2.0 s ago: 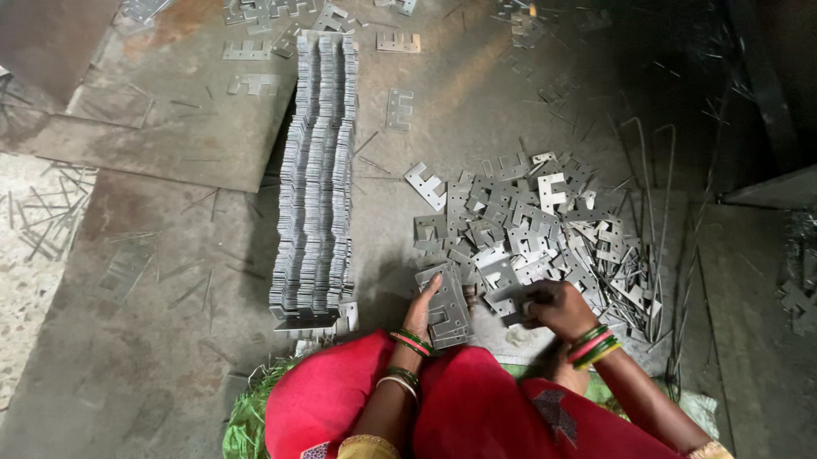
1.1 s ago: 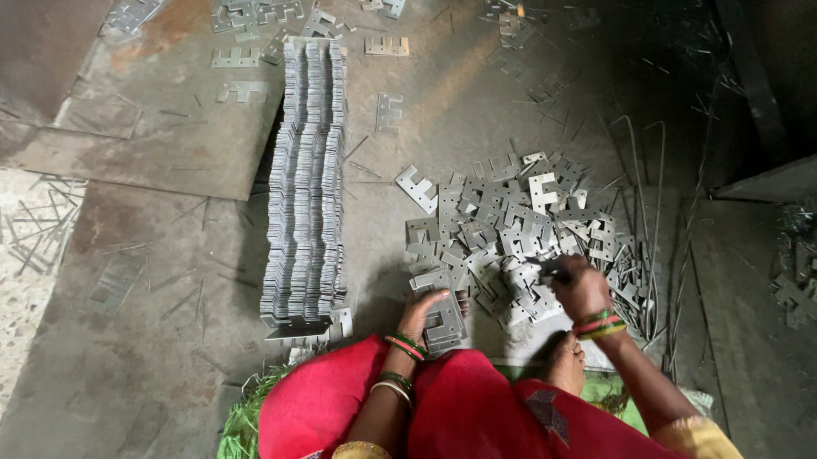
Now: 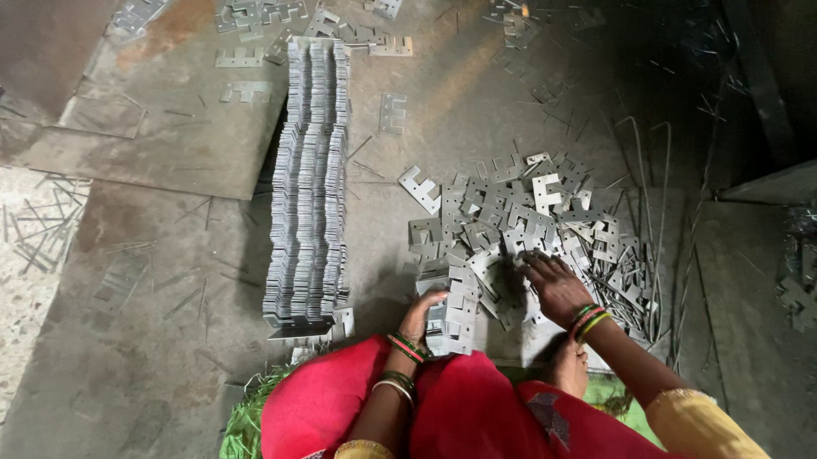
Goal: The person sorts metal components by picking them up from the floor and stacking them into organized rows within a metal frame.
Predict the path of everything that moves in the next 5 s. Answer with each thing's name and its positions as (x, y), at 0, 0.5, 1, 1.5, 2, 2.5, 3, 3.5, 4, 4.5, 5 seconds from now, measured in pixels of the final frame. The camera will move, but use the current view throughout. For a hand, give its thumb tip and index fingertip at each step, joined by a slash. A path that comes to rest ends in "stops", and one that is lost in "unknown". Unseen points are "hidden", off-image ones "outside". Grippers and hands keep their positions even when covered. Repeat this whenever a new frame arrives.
small stack of E-shaped metal plates: (447, 312) (449, 313) (442, 306) (432, 302) (430, 303) (427, 300) (420, 303) (419, 308) (414, 315) (408, 309) (419, 314)
left hand: (442, 293)/(459, 294) (447, 297)/(455, 284) (435, 288)/(447, 286) (428, 283)/(441, 278) (424, 279)/(440, 277) (421, 279)/(435, 275) (416, 282)/(431, 279) (402, 285)/(415, 280) (411, 297)/(425, 290) (399, 291)/(418, 286) (383, 283)/(393, 287)
right hand: (544, 285)/(520, 261) (557, 297)/(543, 276) (564, 300)/(548, 271) (562, 301)/(553, 265) (566, 304)/(555, 267) (546, 326)/(525, 296) (568, 272)/(559, 264) (480, 268)/(469, 255) (468, 269)/(482, 247) (466, 282)/(462, 262) (406, 311)/(403, 295)

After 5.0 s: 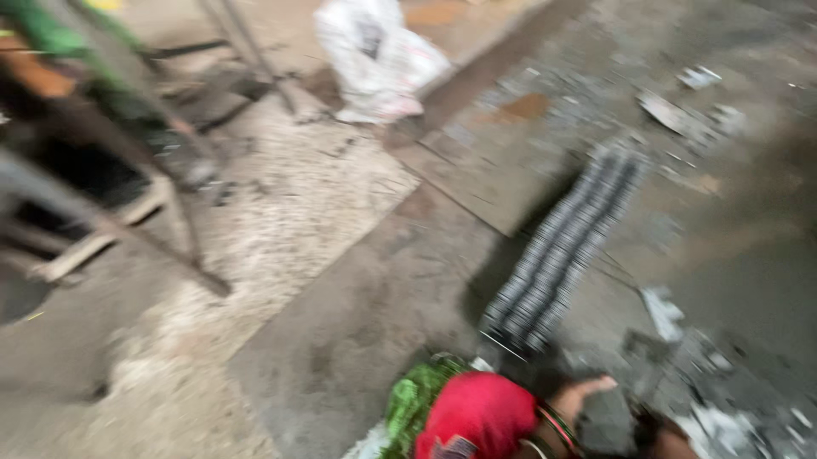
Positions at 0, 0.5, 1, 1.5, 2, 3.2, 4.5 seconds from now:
small stack of E-shaped metal plates: (605, 418) (592, 412) (581, 407) (591, 404) outside (628, 444) (633, 447)
E-shaped metal plate: hidden hidden (639, 396) (612, 388) hidden hidden hidden
left hand: (585, 367)/(592, 377) (556, 334)/(565, 339) (582, 384)/(588, 384) (583, 379)/(598, 386) outside/(667, 428) (600, 378)/(630, 391) (603, 376)/(627, 389)
right hand: (582, 417)/(585, 402) (604, 362)/(604, 352) (677, 416)/(667, 398) (636, 416)/(631, 389) outside/(696, 442) outside/(671, 432) outside/(669, 448)

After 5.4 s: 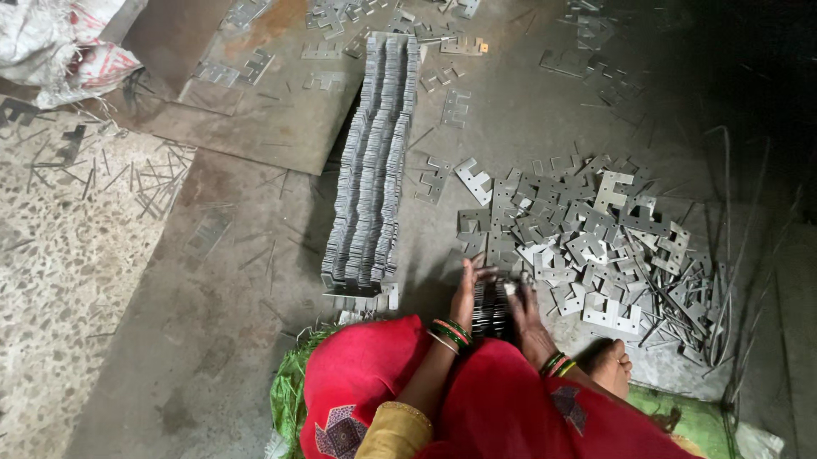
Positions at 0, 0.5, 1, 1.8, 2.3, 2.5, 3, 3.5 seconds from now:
small stack of E-shaped metal plates: (494, 307) (498, 301) (493, 285) (506, 280) (467, 278) (425, 259) (363, 260) (364, 253)
left hand: (464, 261)/(486, 254) (462, 263)/(479, 254) (322, 244)/(312, 236) (355, 273)/(386, 217) (363, 275)/(330, 210) (356, 268)/(323, 222) (310, 252)/(327, 230) (320, 254)/(325, 229)
right hand: (509, 322)/(518, 276) (509, 317)/(511, 275) (508, 304)/(507, 274) (512, 300)/(514, 265) (471, 282)/(468, 262) (435, 267)/(427, 248) (382, 263)/(377, 233) (389, 243)/(383, 223)

